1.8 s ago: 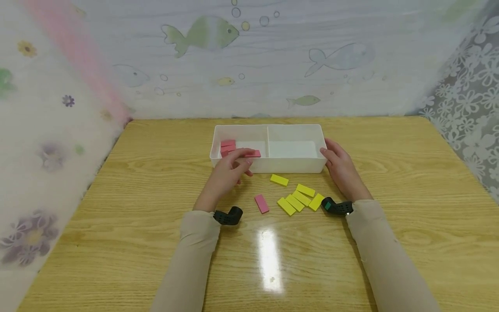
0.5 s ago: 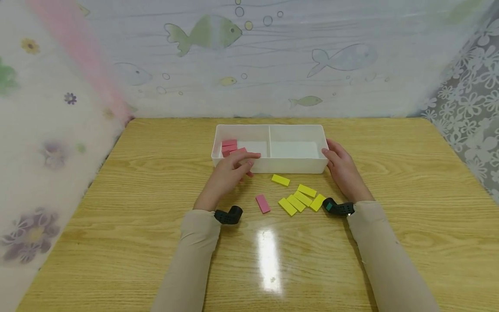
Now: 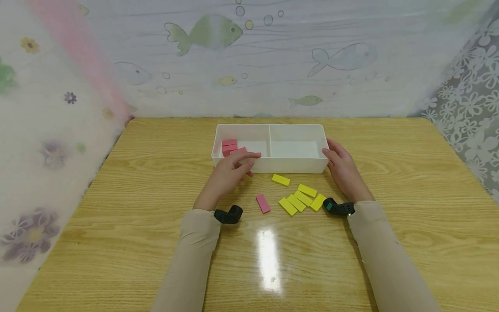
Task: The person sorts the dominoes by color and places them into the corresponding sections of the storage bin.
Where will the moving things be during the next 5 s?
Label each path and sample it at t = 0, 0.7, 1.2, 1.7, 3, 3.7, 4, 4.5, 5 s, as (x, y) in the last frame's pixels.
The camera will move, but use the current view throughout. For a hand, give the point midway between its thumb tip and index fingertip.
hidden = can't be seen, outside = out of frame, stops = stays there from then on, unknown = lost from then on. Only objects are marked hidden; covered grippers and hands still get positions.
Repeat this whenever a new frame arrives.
left hand: (254, 160) (256, 158) (258, 163) (258, 172) (265, 194) (263, 191) stops

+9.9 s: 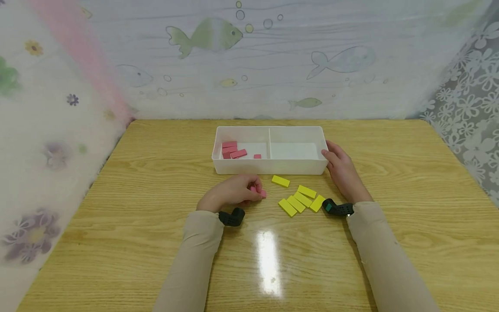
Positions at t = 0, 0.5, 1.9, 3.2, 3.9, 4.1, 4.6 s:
pink domino: (260, 192) (259, 192) (263, 193) (265, 176) (263, 166) (263, 166) (258, 155)
left hand: (258, 197) (260, 194) (261, 194) (259, 177) (255, 165) (257, 166) (255, 156)

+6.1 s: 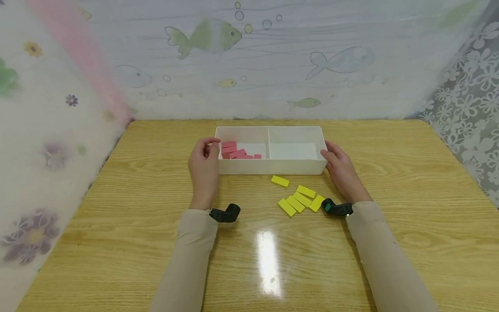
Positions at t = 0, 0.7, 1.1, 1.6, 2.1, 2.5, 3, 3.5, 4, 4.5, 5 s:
yellow domino: (317, 203) (317, 203) (317, 203) (317, 203) (317, 203) (317, 203) (316, 204) (314, 202) (309, 202) (310, 193) (314, 177)
yellow domino: (306, 192) (306, 192) (306, 192) (306, 192) (306, 192) (306, 192) (303, 197) (300, 196) (297, 186) stops

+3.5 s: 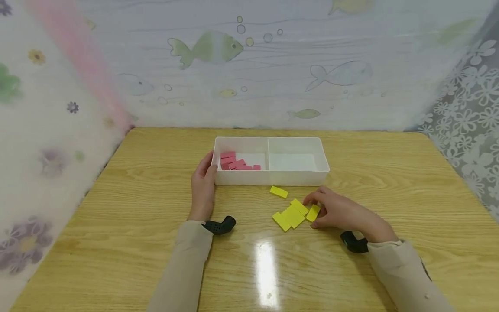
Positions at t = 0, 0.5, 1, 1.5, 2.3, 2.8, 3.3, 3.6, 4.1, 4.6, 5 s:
yellow domino: (313, 213) (308, 213) (309, 204) (313, 187) (322, 169) (320, 164) (319, 166) (317, 168) (314, 170) (293, 169) (293, 169)
yellow domino: (299, 206) (296, 196) stops
right hand: (305, 215) (306, 215) (306, 207) (310, 186) (323, 174) (320, 171) (318, 169) (316, 171) (314, 175) (313, 175) (322, 170)

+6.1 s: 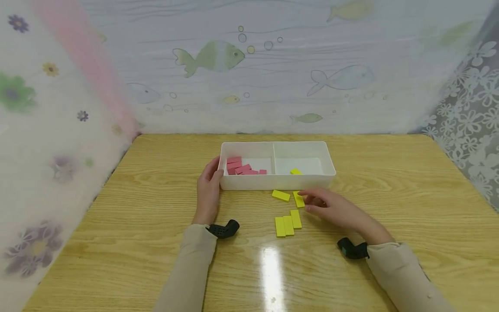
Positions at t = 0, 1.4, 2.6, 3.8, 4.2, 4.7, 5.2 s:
yellow domino: (296, 218) (298, 217) (302, 214) (301, 201) (299, 202) (303, 195) (310, 184)
right hand: (299, 202) (295, 216) (298, 217) (297, 210) (301, 210) (297, 201) (306, 184)

